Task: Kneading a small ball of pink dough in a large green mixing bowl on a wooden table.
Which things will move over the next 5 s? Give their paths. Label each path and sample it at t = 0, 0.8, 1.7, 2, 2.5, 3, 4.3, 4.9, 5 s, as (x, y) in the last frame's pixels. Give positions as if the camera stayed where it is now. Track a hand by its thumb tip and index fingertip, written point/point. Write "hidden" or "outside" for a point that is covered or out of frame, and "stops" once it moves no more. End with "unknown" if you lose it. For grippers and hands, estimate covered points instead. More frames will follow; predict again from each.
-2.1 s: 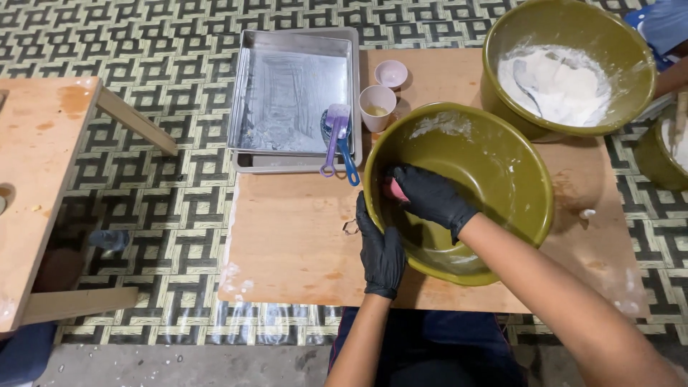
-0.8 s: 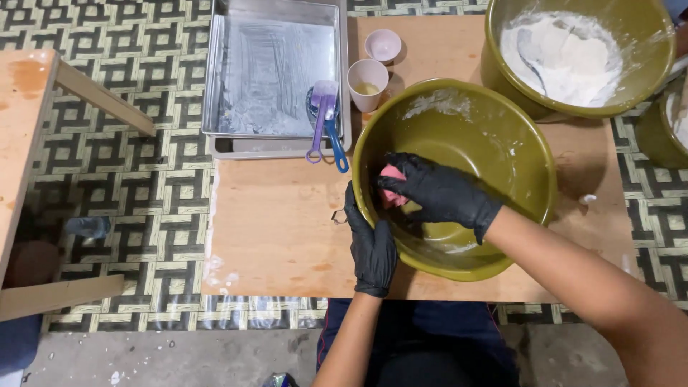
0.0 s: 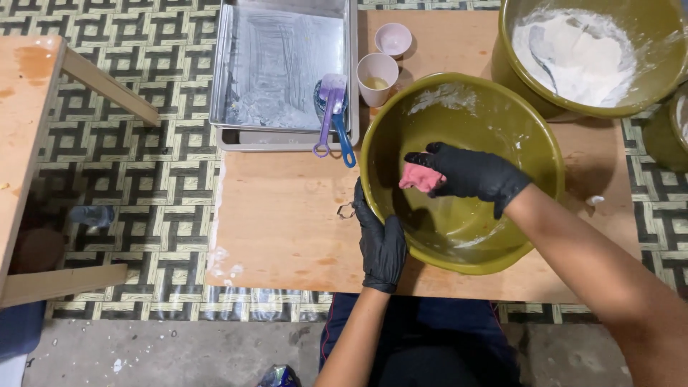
pink dough ball: (420, 177) (404, 175) (391, 157) (399, 165) (397, 175) (399, 168) stops
right hand: (414, 182)/(413, 159) (401, 154)/(407, 150) (381, 165)/(394, 158) (410, 126)/(397, 149) (392, 190)/(380, 148) (418, 153)/(416, 131) (404, 175)/(410, 155) (408, 166)/(410, 156) (412, 164)/(413, 155)

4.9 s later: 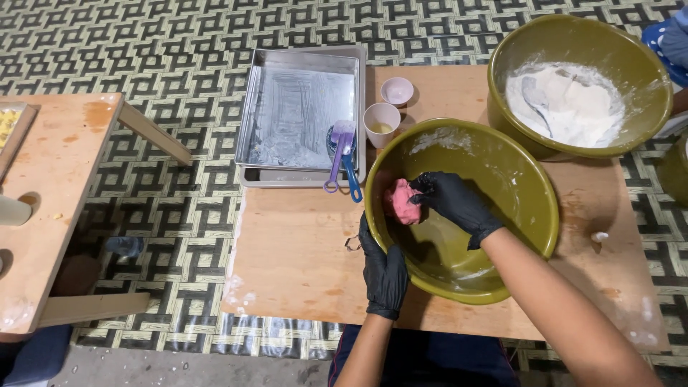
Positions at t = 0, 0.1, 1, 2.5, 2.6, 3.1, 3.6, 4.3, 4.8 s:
pink dough ball: (404, 201) (404, 201) (407, 202) (405, 208) (405, 205) (406, 210) (402, 215) (414, 209) (414, 209)
right hand: (412, 202)/(414, 193) (416, 200)/(417, 192) (414, 206)/(416, 191) (404, 229)/(410, 208) (396, 212)/(403, 202) (430, 234)/(392, 195) (402, 216)/(402, 202) (435, 177)/(430, 173) (432, 196)/(430, 187)

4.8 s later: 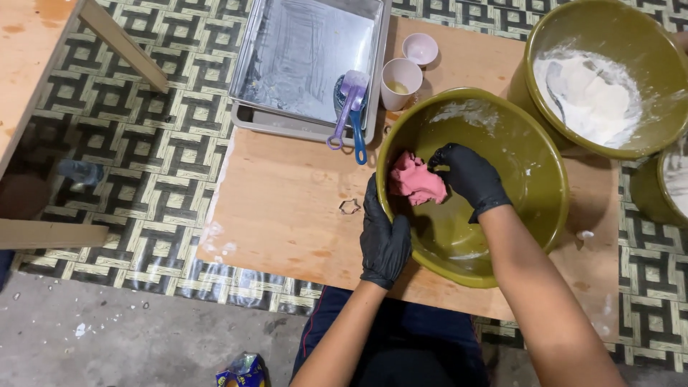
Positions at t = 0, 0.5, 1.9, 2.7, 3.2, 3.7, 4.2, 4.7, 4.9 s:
right hand: (435, 171)/(434, 161) (418, 182)/(420, 164) (423, 172)/(424, 142) (442, 208)/(427, 163) (426, 184)/(434, 151) (423, 178)/(420, 171) (434, 176)/(429, 164) (424, 184)/(423, 168) (421, 183)/(420, 185)

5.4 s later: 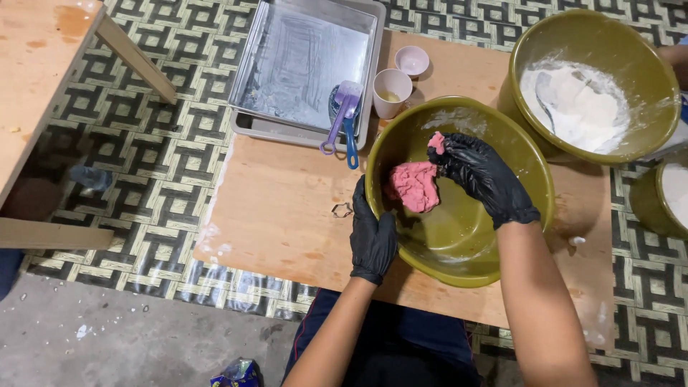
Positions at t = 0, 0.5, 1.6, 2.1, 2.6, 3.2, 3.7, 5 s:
right hand: (437, 167)/(435, 146) (452, 138)/(451, 135) (451, 148)/(447, 135) (453, 147)/(448, 138) (447, 153)/(443, 140) (459, 136)/(452, 130) (455, 135)/(450, 135) (403, 203)/(408, 165)

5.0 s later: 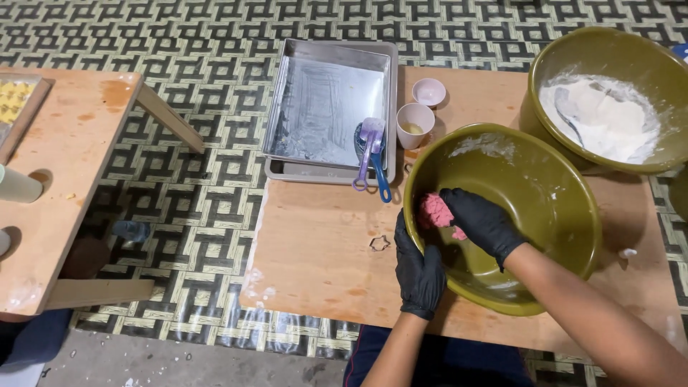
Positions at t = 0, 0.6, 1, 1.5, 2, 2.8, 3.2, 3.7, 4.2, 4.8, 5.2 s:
pink dough ball: (437, 212) (445, 215) (447, 213) (432, 212) (435, 219) (424, 220) (435, 217) (437, 218) (431, 207) (446, 212) (452, 210)
right hand: (440, 230)/(439, 193) (463, 243)/(466, 199) (464, 238)/(466, 185) (441, 223)/(425, 191) (424, 236)/(420, 195) (418, 221)/(425, 205) (405, 209)/(425, 199) (433, 238)/(421, 199) (421, 214)/(433, 204) (461, 205)/(458, 185) (453, 189)/(452, 183)

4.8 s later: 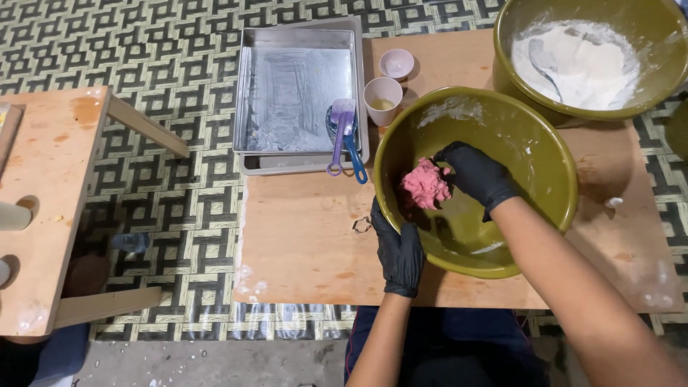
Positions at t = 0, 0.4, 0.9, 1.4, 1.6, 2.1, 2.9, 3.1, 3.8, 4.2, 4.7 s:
pink dough ball: (426, 184) (427, 182) (418, 180) (424, 185) (415, 185) (413, 193) (410, 196) (415, 196) (420, 195) (408, 195) (415, 191)
right hand: (443, 174)/(438, 155) (429, 160)/(429, 153) (415, 183)/(419, 181) (423, 177)/(430, 159) (408, 202)/(413, 163) (409, 194)/(419, 191) (411, 213)/(405, 203) (410, 213)/(400, 192) (421, 192)/(395, 184) (404, 199)/(391, 173) (435, 220)/(396, 170)

